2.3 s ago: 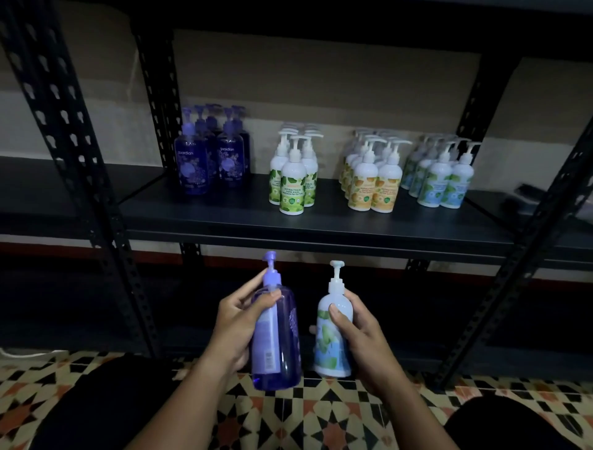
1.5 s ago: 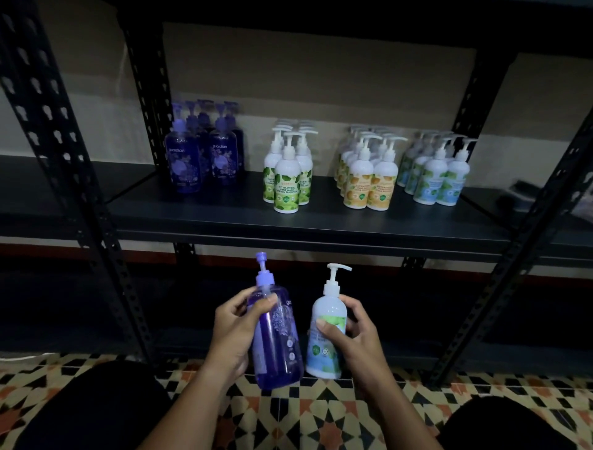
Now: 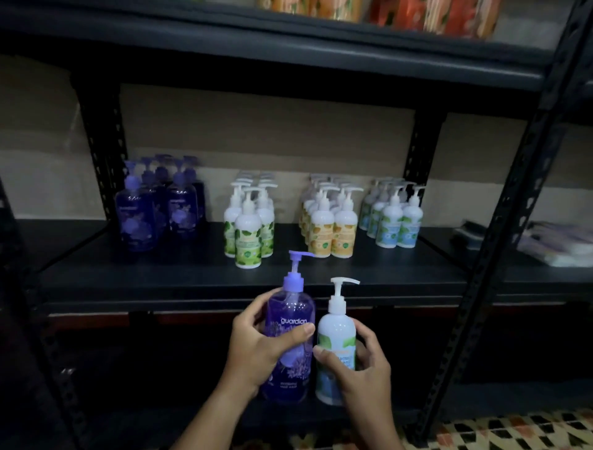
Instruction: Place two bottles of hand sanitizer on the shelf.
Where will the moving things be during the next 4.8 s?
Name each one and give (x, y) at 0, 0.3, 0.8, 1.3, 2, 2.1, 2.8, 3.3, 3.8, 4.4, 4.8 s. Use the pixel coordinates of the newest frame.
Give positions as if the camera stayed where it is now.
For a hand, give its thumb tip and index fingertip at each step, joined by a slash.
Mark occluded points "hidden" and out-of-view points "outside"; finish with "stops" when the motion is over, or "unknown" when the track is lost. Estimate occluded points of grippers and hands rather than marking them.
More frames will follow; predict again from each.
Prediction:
purple pump bottle: (289, 341) (321, 280) (349, 250) (355, 242) (353, 240) (353, 240) (338, 246) (230, 246) (164, 236) (168, 226) (175, 216)
white pump bottle with blue label: (335, 354) (379, 297) (418, 251) (422, 236) (423, 227) (423, 227) (423, 224) (406, 230) stops
left hand: (311, 334)/(287, 295) (351, 274)/(327, 237) (371, 239)/(350, 212) (367, 233)/(351, 212) (362, 231)/(348, 211) (363, 232)/(348, 212) (348, 238)/(325, 210) (239, 240)/(220, 208) (170, 228)/(146, 196) (174, 223)/(143, 192) (177, 217)/(147, 190)
right hand: (315, 359)/(339, 326) (356, 300)/(383, 273) (400, 252)/(424, 230) (410, 245)/(433, 230) (417, 238)/(432, 221) (418, 238)/(434, 222) (395, 256)/(423, 235) (261, 253)/(265, 250) (183, 264)/(186, 243) (187, 256)/(189, 251) (186, 253)/(193, 245)

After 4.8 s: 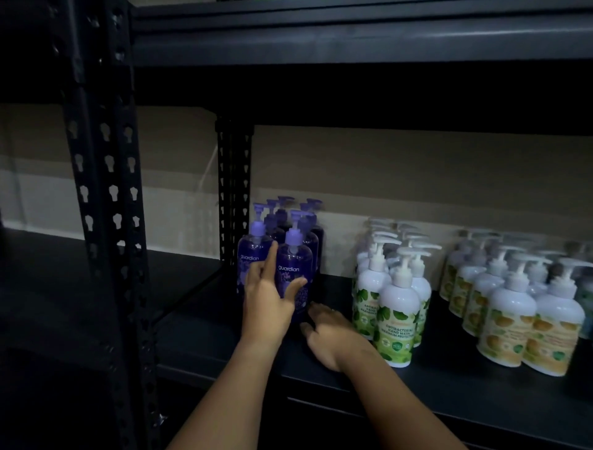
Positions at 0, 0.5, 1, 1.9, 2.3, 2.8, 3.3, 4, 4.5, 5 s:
left hand: (301, 277)/(271, 241) (301, 276)/(274, 241) (299, 276)/(277, 242) (282, 307)/(270, 286) (280, 384)/(282, 378) outside outside outside outside outside
right hand: (302, 323)/(308, 310) (302, 317)/(309, 299) (303, 317)/(309, 300) (300, 324)/(314, 331) (299, 369)/(303, 364) outside outside outside outside outside

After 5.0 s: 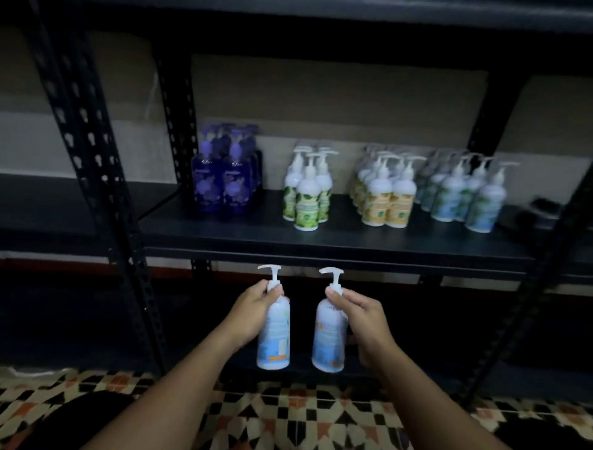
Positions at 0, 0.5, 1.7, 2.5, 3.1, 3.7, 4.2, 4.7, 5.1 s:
white pump bottle with blue label: (274, 328) (315, 327) (320, 319) (332, 304) (386, 275) (439, 225) (425, 213) (418, 212) (417, 211)
white pump bottle with blue label: (330, 332) (376, 339) (387, 330) (388, 315) (439, 288) (495, 248) (483, 222) (474, 207) (469, 201)
left hand: (282, 284)/(283, 299) (348, 330)/(321, 292) (350, 326)/(332, 265) (360, 324)/(336, 262) (410, 296)/(390, 240) (467, 242)/(440, 199) (452, 223)/(422, 187) (443, 222)/(413, 186) (441, 224)/(414, 188)
right hand: (325, 293)/(322, 299) (378, 289)/(367, 301) (354, 330)/(389, 286) (359, 322)/(391, 287) (414, 294)/(439, 260) (465, 252)/(508, 223) (459, 226)/(491, 207) (455, 216)/(486, 208) (456, 216)/(480, 212)

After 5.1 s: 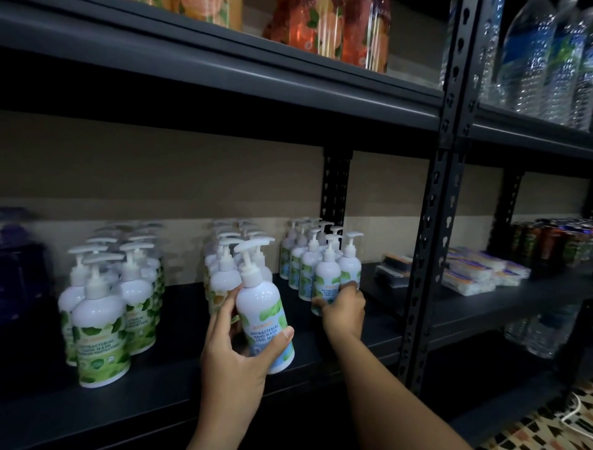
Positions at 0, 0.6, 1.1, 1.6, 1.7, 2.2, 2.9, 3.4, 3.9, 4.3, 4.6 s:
white pump bottle with blue label: (265, 322) (263, 323) (262, 323) (270, 323) (276, 323) (340, 324) (358, 302) (356, 291) stops
left hand: (294, 342)/(255, 291) (291, 342)/(253, 292) (290, 343)/(253, 292) (299, 342)/(260, 290) (304, 340)/(266, 290) (356, 340)/(327, 287) (379, 322)/(343, 289) (377, 310)/(338, 288) (364, 314)/(340, 285) (363, 312)/(338, 290) (363, 310)/(338, 290)
right hand: (319, 300)/(340, 291) (316, 297)/(335, 295) (317, 297)/(334, 295) (322, 316)/(337, 302) (329, 324)/(344, 314) (362, 334)/(366, 324) (386, 343)/(367, 317) (377, 353)/(369, 337) stops

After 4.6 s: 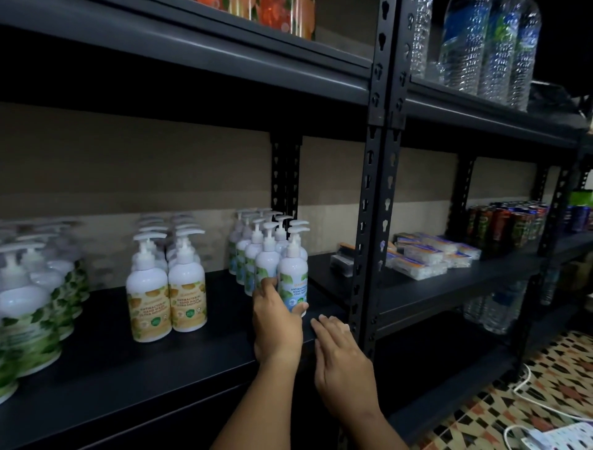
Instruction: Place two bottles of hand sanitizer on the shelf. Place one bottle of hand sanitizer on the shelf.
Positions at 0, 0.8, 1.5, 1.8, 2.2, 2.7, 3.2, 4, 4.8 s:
left hand: (306, 302)/(280, 283) (304, 304)/(282, 286) (260, 373)/(257, 365) outside unknown
right hand: (320, 345)/(313, 328) (320, 346)/(313, 331) (290, 393)/(289, 340) outside outside outside outside outside outside

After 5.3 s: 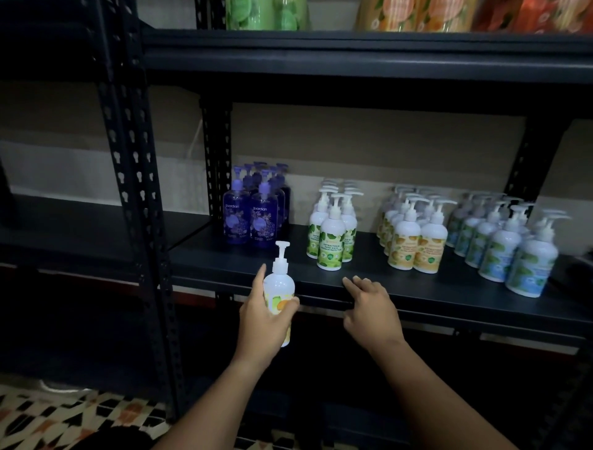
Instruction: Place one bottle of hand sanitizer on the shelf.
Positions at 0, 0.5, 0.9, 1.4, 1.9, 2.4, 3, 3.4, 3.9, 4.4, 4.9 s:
white pump bottle with orange label: (279, 304) (280, 309) (279, 311) (309, 296) (412, 271) (440, 263) (429, 253) stops
left hand: (296, 299)/(269, 265) (299, 295)/(282, 281) (301, 290)/(286, 277) (333, 280)/(316, 261) (439, 268)/(418, 238) (458, 263)/(447, 236) (450, 263)/(420, 240) (449, 270)/(415, 244) (450, 275)/(416, 254) (411, 284)/(393, 289) (263, 252)/(256, 261)
right hand: (351, 310)/(348, 275) (349, 310)/(347, 275) (347, 311)/(347, 275) (375, 313)/(363, 278) (467, 322)/(447, 284) (466, 319)/(448, 281) (464, 319)/(449, 280) (465, 320)/(449, 279) (464, 320)/(450, 280) (456, 315)/(445, 289) (284, 279)/(283, 264)

